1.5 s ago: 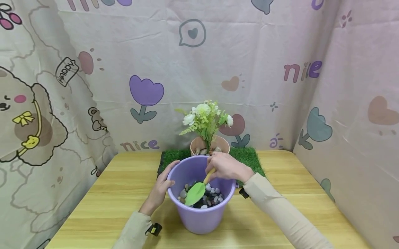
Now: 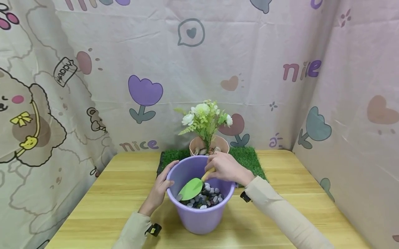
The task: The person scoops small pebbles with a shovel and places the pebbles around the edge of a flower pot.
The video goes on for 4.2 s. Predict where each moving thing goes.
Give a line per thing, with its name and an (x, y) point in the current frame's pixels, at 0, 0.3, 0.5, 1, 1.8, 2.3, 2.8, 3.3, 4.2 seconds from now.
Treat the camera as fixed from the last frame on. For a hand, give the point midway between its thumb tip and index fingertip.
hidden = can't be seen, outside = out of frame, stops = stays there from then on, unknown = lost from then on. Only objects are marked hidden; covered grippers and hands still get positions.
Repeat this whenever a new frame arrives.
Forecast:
green shovel with a wooden handle: (196, 185) (199, 180) (199, 175) (203, 173) (212, 168) (223, 153) (222, 150) (217, 149) (216, 157)
small gray-brown pebble: (179, 197) (177, 187) (177, 179) (181, 174) (191, 166) (204, 150) (206, 148) hidden hidden
right hand: (201, 179) (206, 175) (208, 172) (213, 170) (223, 169) (233, 154) (227, 150) (221, 150) (223, 161)

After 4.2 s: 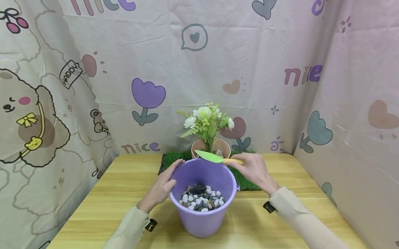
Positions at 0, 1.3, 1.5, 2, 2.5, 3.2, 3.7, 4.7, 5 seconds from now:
green shovel with a wooden handle: (218, 159) (211, 181) (211, 182) (213, 192) (213, 188) (210, 187) (205, 184) (208, 176) (206, 176)
large oblong black stone: (198, 190) (198, 190) (198, 190) (198, 190) (198, 190) (195, 191) (188, 185) (189, 173) (187, 173)
right hand: (225, 163) (216, 183) (217, 185) (220, 190) (218, 187) (214, 188) (210, 185) (214, 178) (213, 178)

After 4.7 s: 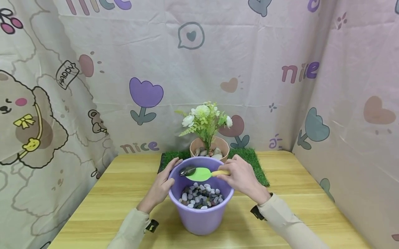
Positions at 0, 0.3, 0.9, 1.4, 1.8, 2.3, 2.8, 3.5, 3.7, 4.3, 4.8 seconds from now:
green shovel with a wooden handle: (206, 174) (204, 174) (207, 173) (217, 169) (224, 160) (224, 153) (220, 152) (222, 150) (221, 150) (216, 156) (212, 171)
large oblong black stone: (188, 172) (186, 171) (188, 168) (198, 162) (205, 153) (211, 151) (207, 153) hidden hidden hidden hidden
right hand: (212, 177) (212, 177) (216, 175) (226, 172) (233, 163) (231, 156) (226, 153) (229, 152) (229, 153) (224, 159) (220, 173)

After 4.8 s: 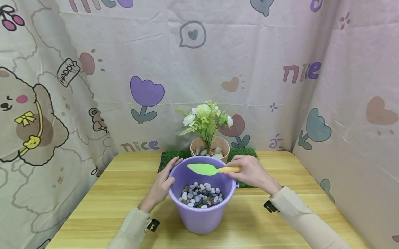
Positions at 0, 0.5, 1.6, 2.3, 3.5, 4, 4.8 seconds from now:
green shovel with a wooden handle: (213, 170) (208, 178) (213, 200) (206, 193) (202, 192) (199, 187) (202, 183)
right hand: (221, 172) (215, 180) (214, 200) (210, 192) (206, 191) (206, 186) (207, 183)

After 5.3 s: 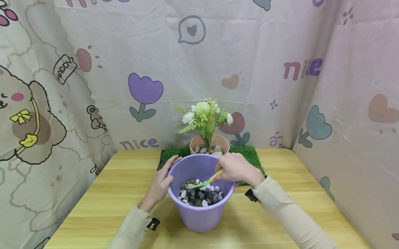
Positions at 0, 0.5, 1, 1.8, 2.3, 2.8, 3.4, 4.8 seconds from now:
green shovel with a wooden handle: (205, 183) (207, 191) (208, 192) (204, 192) (205, 190) (203, 190) (203, 184) (201, 176)
scoop of small white pebbles: hidden hidden hidden hidden hidden hidden (185, 193) (182, 176)

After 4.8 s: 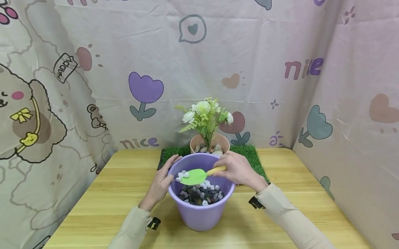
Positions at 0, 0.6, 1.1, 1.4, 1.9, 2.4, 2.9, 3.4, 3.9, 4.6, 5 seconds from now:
green shovel with a wooden handle: (201, 175) (205, 172) (212, 167) (216, 165) (222, 159) (226, 153) (227, 153) (225, 151) (226, 151) (233, 148) (238, 147)
scoop of small white pebbles: (183, 175) (185, 170) (191, 163) (196, 161) (202, 154) (207, 148) (208, 147) hidden hidden hidden hidden
right hand: (210, 175) (215, 171) (222, 168) (227, 166) (233, 161) (236, 154) (234, 155) (233, 154) (234, 154) (242, 154) (246, 156)

